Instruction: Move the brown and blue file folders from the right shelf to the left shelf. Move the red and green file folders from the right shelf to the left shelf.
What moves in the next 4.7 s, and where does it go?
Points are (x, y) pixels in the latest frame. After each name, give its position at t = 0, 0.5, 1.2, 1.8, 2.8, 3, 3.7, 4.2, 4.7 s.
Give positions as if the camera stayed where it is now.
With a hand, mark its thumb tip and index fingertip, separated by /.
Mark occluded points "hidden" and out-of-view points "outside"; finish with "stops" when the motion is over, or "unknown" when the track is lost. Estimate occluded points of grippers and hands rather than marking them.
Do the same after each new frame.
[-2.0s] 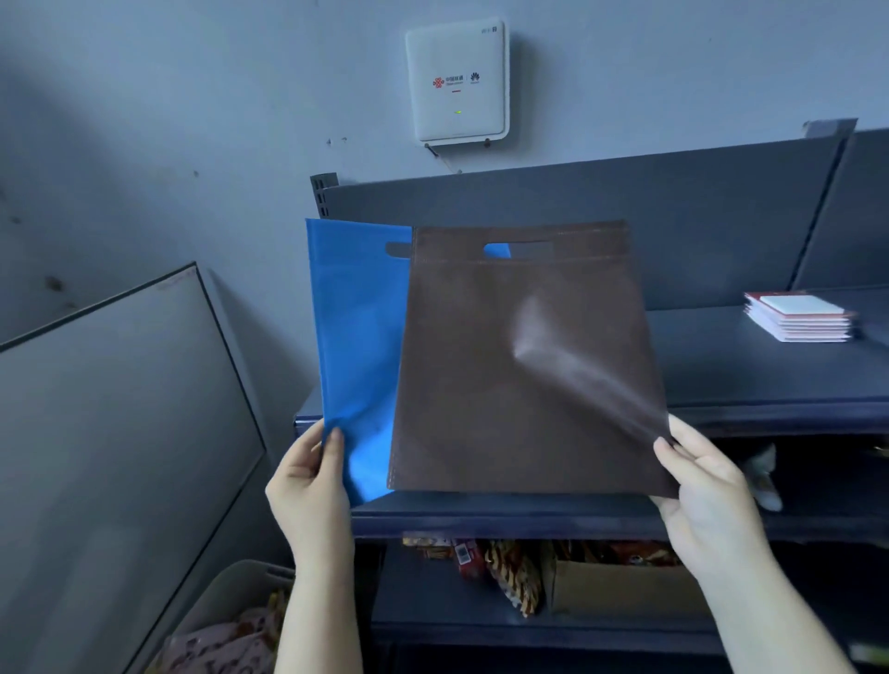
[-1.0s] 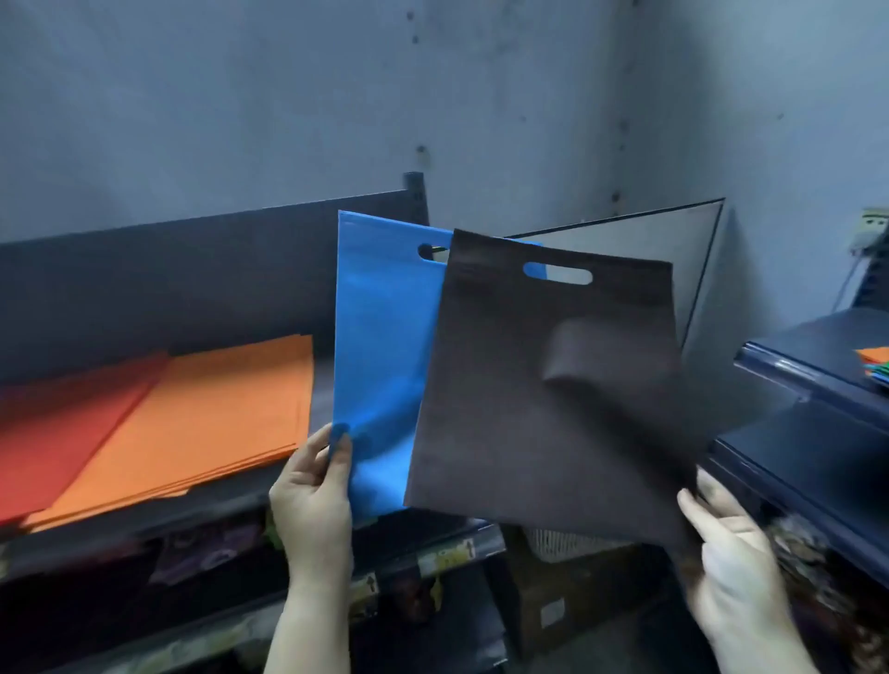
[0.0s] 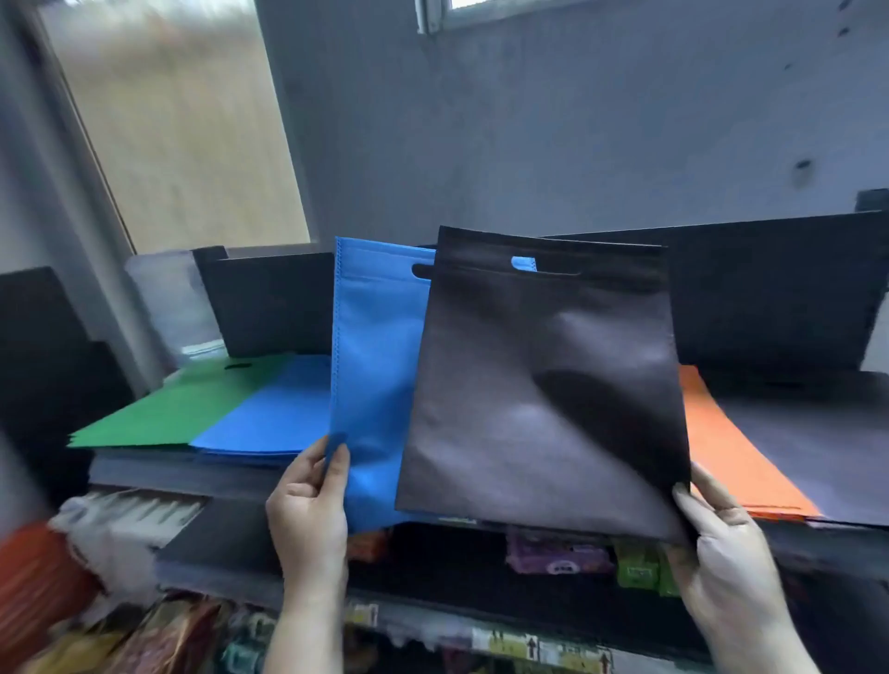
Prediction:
brown bag-style folder: (546, 386) (398, 348) (359, 302) (384, 324) (824, 380) (864, 394) (875, 457) stops
blue bag-style folder: (375, 382) (226, 374) (275, 397) (437, 384) stops
left hand: (338, 448)/(334, 436) (205, 443)/(195, 429) (232, 386)/(231, 379) (287, 335)/(310, 343) (716, 411)/(717, 397) (773, 422)/(761, 408) outside outside unknown
right hand: (665, 483)/(663, 456) (491, 408)/(482, 385) (407, 359)/(402, 339) (443, 377)/(434, 356) outside outside outside unknown

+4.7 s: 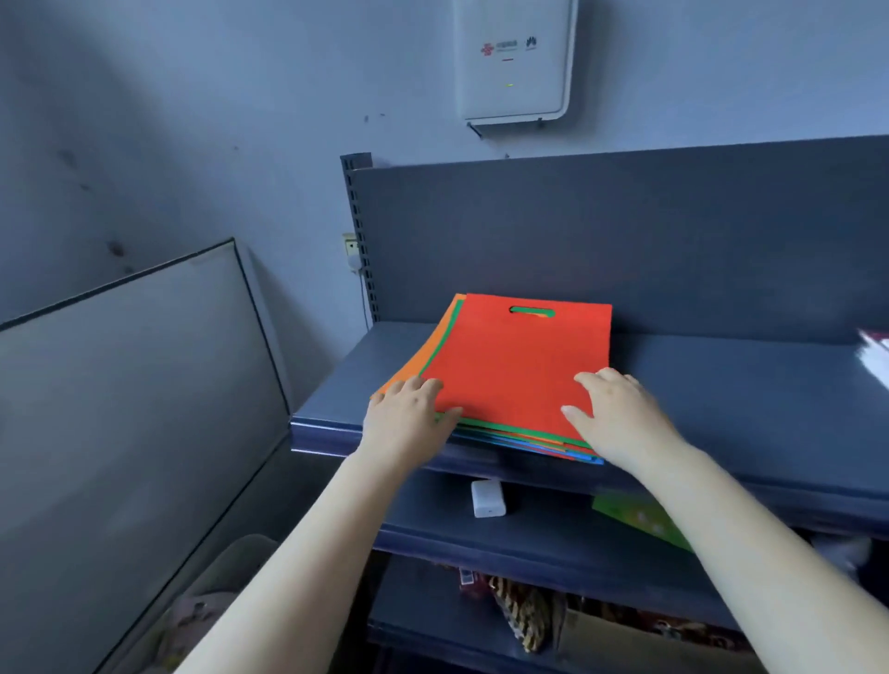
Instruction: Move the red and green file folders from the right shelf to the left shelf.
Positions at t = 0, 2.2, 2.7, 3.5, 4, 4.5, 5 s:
red bag-style folder: (521, 364) (321, 503) hidden hidden hidden hidden hidden
left hand: (459, 403)/(439, 381) outside unknown
right hand: (561, 400)/(576, 377) (487, 528)/(479, 509) unknown

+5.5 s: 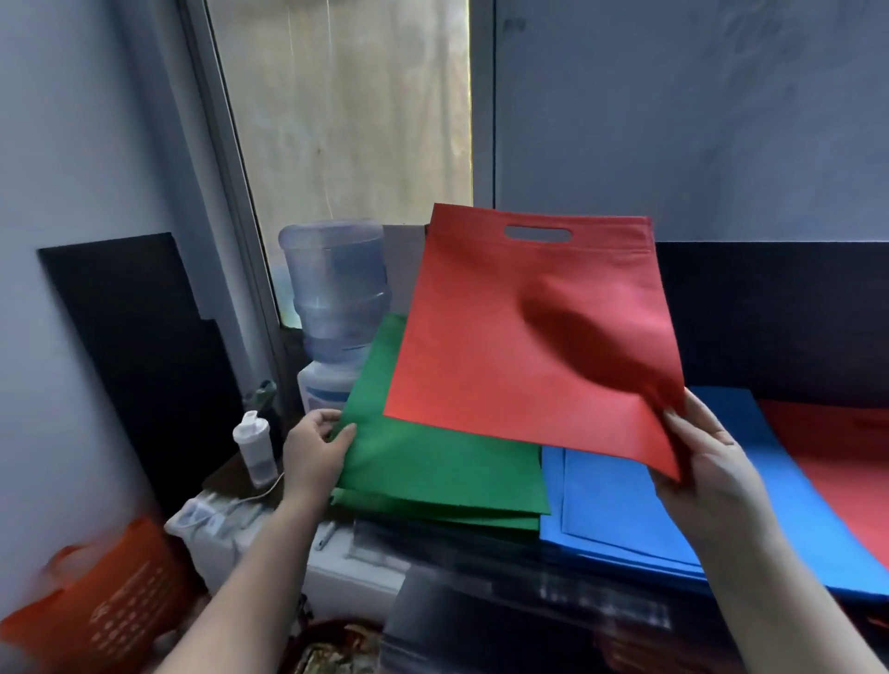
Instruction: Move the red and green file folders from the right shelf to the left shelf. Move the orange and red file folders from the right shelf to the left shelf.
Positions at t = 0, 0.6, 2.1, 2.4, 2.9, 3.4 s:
red bag-style folder: (539, 333) (666, 391) outside hidden hidden hidden
left hand: (352, 430)/(343, 422) (528, 412)/(536, 395) outside unknown
right hand: (653, 408)/(650, 378) (798, 451)/(801, 420) unknown

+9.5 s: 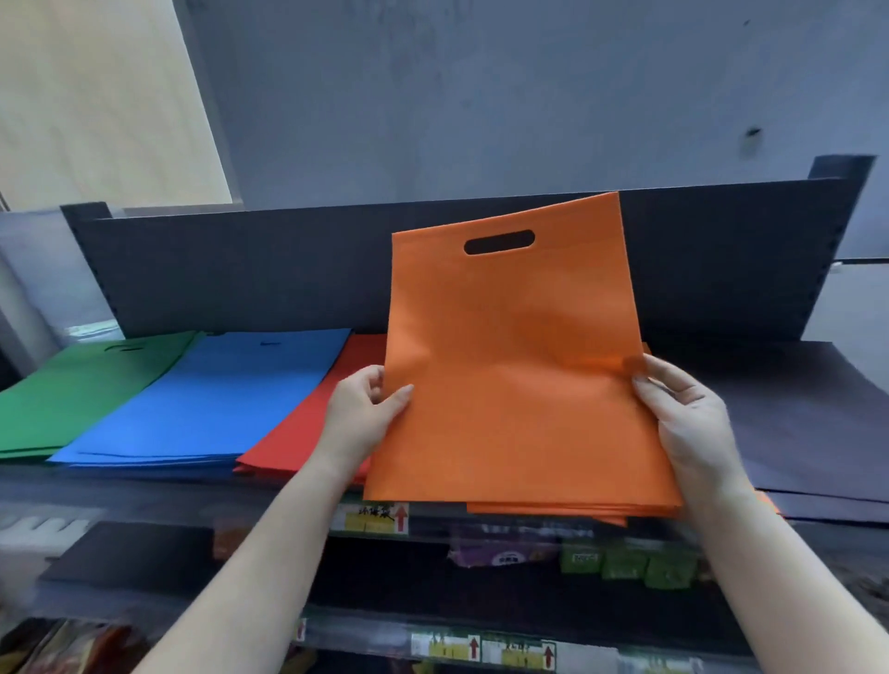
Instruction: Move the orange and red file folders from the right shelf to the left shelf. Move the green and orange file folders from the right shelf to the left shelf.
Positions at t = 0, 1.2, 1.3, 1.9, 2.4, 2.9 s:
orange bag-style folder: (517, 364) (556, 419) (556, 419) hidden hidden hidden
left hand: (416, 386)/(414, 378) (793, 385)/(745, 354) outside/(855, 359) outside unknown
right hand: (632, 374)/(625, 357) outside outside unknown

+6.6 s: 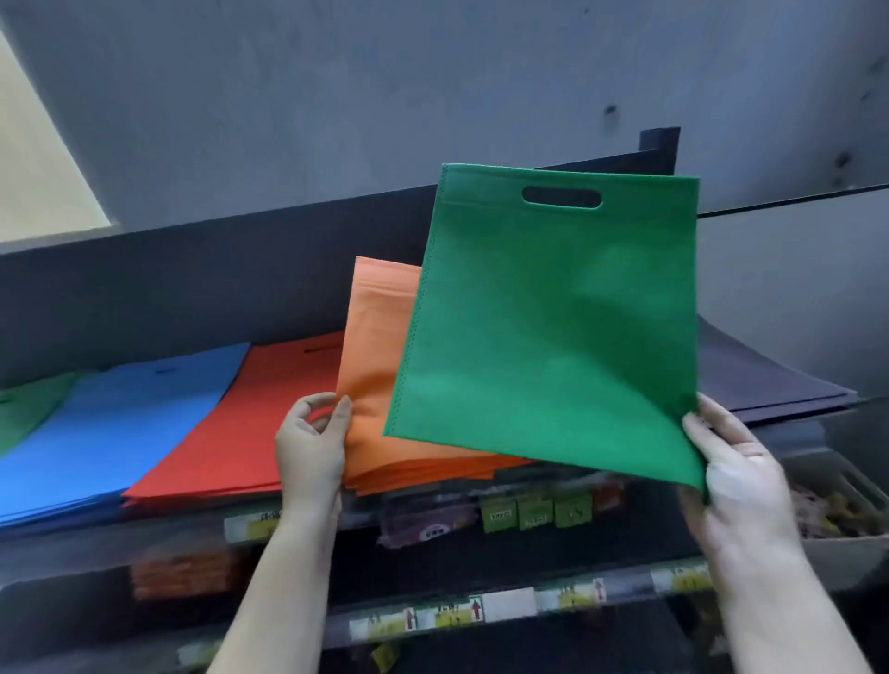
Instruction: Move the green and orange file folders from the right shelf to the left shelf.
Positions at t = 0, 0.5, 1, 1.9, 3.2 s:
green bag-style folder: (553, 320) (452, 299) (69, 401) outside outside
orange bag-style folder: (378, 368) (450, 440) (318, 411) hidden hidden
left hand: (346, 395)/(342, 397) (292, 382)/(301, 391) outside outside outside
right hand: (677, 416)/(679, 392) (559, 349)/(551, 329) (210, 410)/(192, 387) outside outside/(3, 450)

